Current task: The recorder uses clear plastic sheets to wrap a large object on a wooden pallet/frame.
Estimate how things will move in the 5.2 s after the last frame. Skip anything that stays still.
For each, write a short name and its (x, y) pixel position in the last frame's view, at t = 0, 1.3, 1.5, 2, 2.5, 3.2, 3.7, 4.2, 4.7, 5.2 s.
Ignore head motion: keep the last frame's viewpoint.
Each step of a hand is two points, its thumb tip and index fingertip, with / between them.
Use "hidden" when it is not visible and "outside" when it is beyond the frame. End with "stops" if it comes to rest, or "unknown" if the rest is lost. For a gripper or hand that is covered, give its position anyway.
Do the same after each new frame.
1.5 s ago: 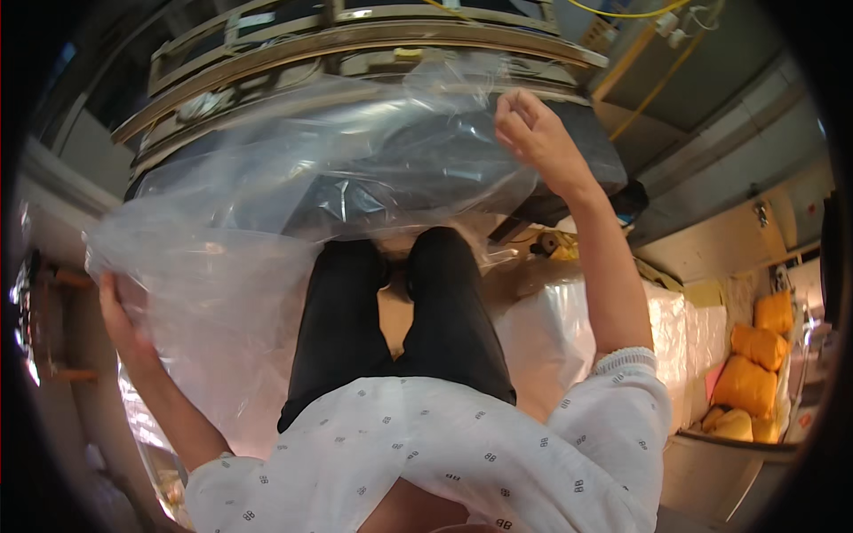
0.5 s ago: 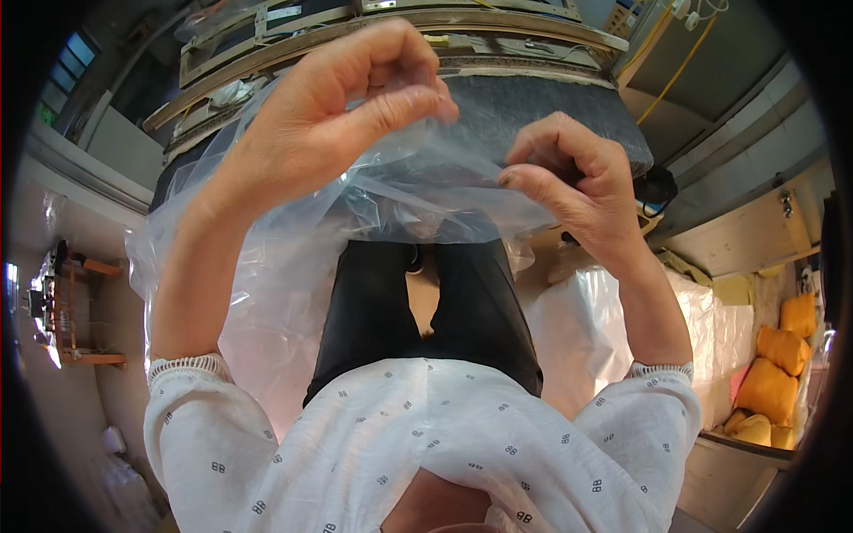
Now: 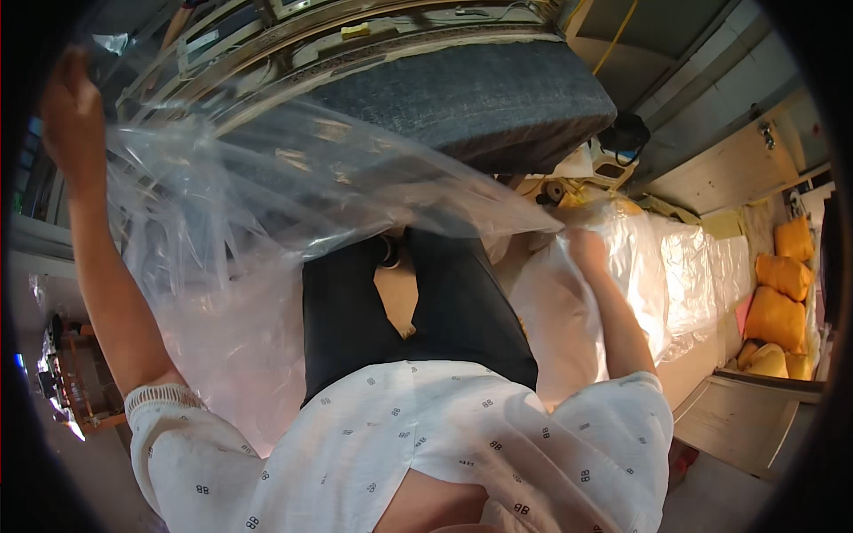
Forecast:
clear plastic sheet: (293, 193) (405, 144) (375, 166) (378, 162) (431, 151) (468, 139) (454, 142) (451, 139) (493, 143) (493, 143)
clear plastic sheet: (560, 306) (560, 306) (560, 306) (560, 306) (560, 306) (608, 291) (621, 299) (596, 315) (615, 311) (672, 316)
left hand: (91, 76)/(87, 68) (136, 235)/(133, 237) (116, 271)/(113, 271) (130, 210)/(126, 201) (212, 169)/(208, 149) (202, 169)/(200, 151) (201, 168)/(197, 151) (197, 166)/(195, 150) (250, 131)/(245, 112) (556, 264)/(558, 259)
right hand: (574, 232)/(574, 230) (640, 27)/(655, 21) (554, 92)/(570, 68) (575, 73)/(591, 65) (631, 166)/(633, 171) (600, 297)/(601, 297) (596, 251)/(592, 255) (604, 348)/(602, 348) (627, 325)/(626, 322) (594, 260)/(614, 241)

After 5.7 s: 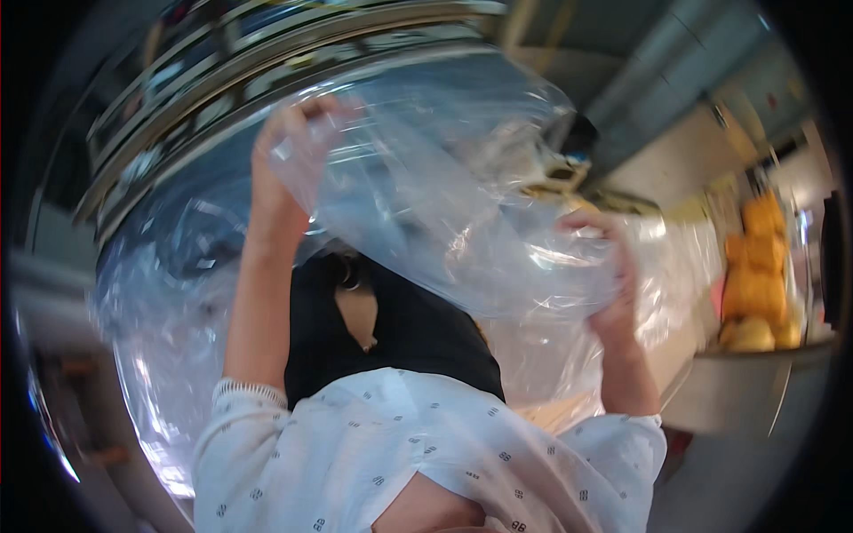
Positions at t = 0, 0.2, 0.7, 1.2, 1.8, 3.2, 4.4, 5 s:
clear plastic sheet: (227, 220) (227, 220) (221, 245) (226, 225) (193, 262) (213, 284) (315, 200) (303, 215)
clear plastic sheet: (453, 220) (235, 345) (230, 383) (208, 354) (208, 354) hidden hidden hidden
left hand: (329, 143)/(315, 148) (99, 214)/(101, 221) (162, 396)/(158, 391) (170, 208)/(171, 210) (101, 282)/(99, 282) (94, 295)/(97, 294) (87, 323)/(87, 329) (73, 384)/(75, 381)
right hand: (572, 272)/(562, 236) (308, 412)/(278, 385) (224, 264)/(192, 239) (225, 268)/(194, 238) (286, 173)/(300, 177) (393, 240)/(399, 240) (476, 92)/(477, 73) (403, 91)/(406, 80)

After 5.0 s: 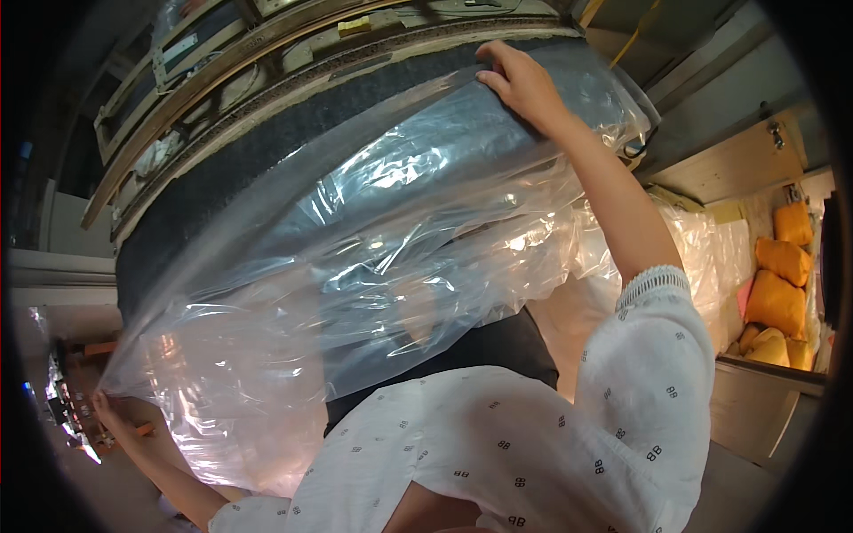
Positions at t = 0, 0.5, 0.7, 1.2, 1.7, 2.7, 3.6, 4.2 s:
clear plastic sheet: (367, 220) (301, 212) (297, 203) (307, 183) (292, 190) (397, 189) (395, 207) (367, 199)
left hand: (98, 388)/(99, 383) (104, 272)/(104, 268) (124, 232)/(124, 231) (129, 211)/(129, 211) (117, 231)/(124, 223) (136, 241)/(130, 227) (152, 367)/(148, 366) (117, 332)/(118, 318)
right hand: (485, 74)/(487, 60) (574, 9)/(575, 3) (574, 27)/(576, 26) (567, 19)/(575, 23) (586, 13)/(585, 13) (547, 125)/(567, 94) (524, 81)/(524, 62) outside

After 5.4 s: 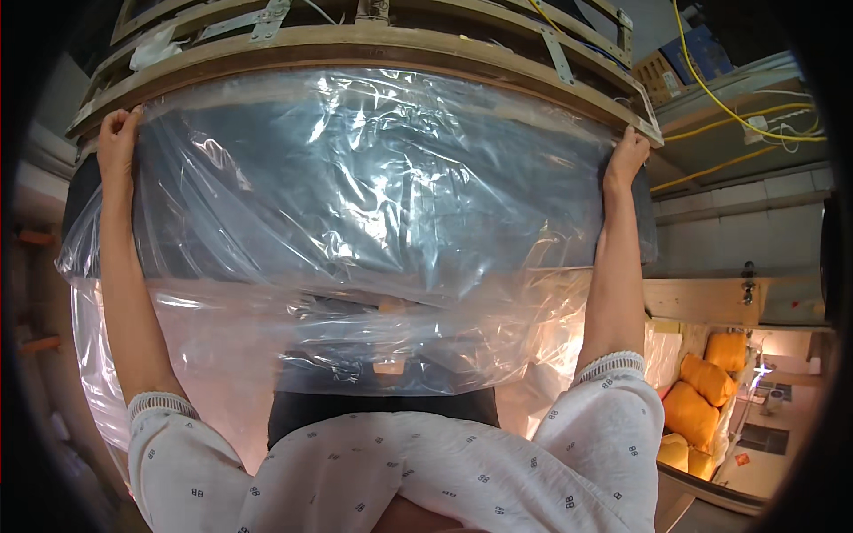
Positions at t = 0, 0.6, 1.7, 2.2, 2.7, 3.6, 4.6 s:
clear plastic sheet: (373, 213) (368, 239) (247, 264) (242, 275) (216, 370) outside (401, 507)
left hand: (137, 107)/(132, 119) (132, 181)/(119, 158) (81, 233)/(60, 224) (121, 314)/(124, 301) (166, 488)/(136, 460) outside (303, 485)/(262, 464)
right hand: (626, 126)/(628, 137) (623, 176)/(624, 178) (549, 192)/(551, 182) (533, 209)/(543, 185) (327, 362)/(319, 349) (432, 513)/(445, 494) (477, 483)/(482, 453)

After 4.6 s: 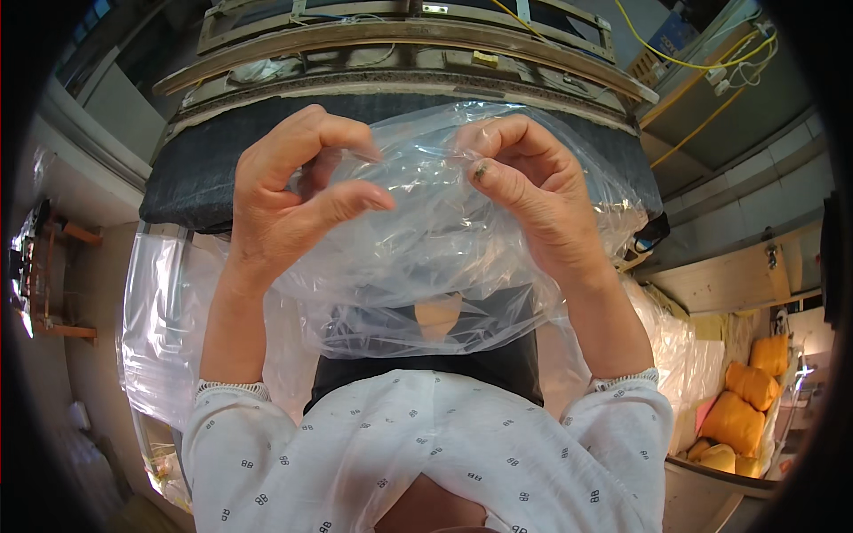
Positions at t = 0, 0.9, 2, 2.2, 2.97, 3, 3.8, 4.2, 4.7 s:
clear plastic sheet: (440, 227) (423, 228) (446, 195) (447, 186) (448, 188) (447, 186) (495, 203) (528, 240) (511, 228)
left hand: (381, 181)/(362, 163) (402, 152)/(395, 142) (413, 80)/(405, 85) (414, 76)/(407, 81) (416, 75)/(403, 84) (416, 74)/(403, 84) (538, 92)/(544, 57) (576, 122)/(587, 104) (528, 104)/(543, 91)
right hand: (483, 170)/(481, 150) (474, 169)/(476, 142) (513, 85)/(516, 86) (511, 84)/(520, 88) (544, 81)/(546, 94) (544, 80)/(546, 93) (570, 138)/(566, 141) (575, 201)/(561, 160) (569, 165)/(582, 108)

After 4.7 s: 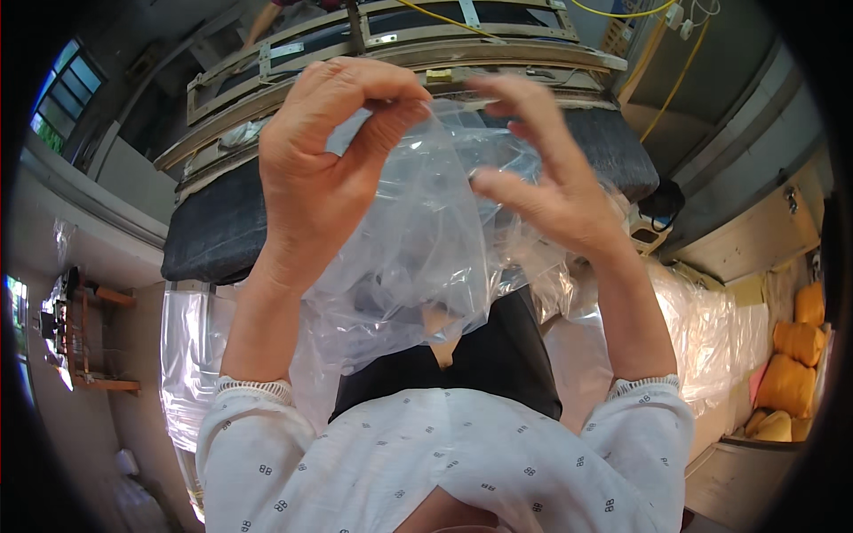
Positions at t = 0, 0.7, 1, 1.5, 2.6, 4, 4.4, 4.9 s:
clear plastic sheet: (420, 240) (407, 250) (453, 287) (561, 279) (392, 247) (288, 252) (295, 269) (413, 263)
left hand: (411, 119)/(415, 102) (132, 168)/(128, 162) (168, 188)/(164, 187) (200, 171)/(193, 172) (195, 190)/(193, 194) (178, 199)/(177, 200) (177, 201)/(174, 205) (223, 169)/(222, 169)
right hand: (484, 162)/(484, 100) (489, 390)/(489, 387) (631, 419)/(631, 409) (778, 207)/(776, 210) (617, 90)/(612, 73) (211, 333)/(183, 277) (193, 266)/(176, 224) (670, 34)/(683, 7)

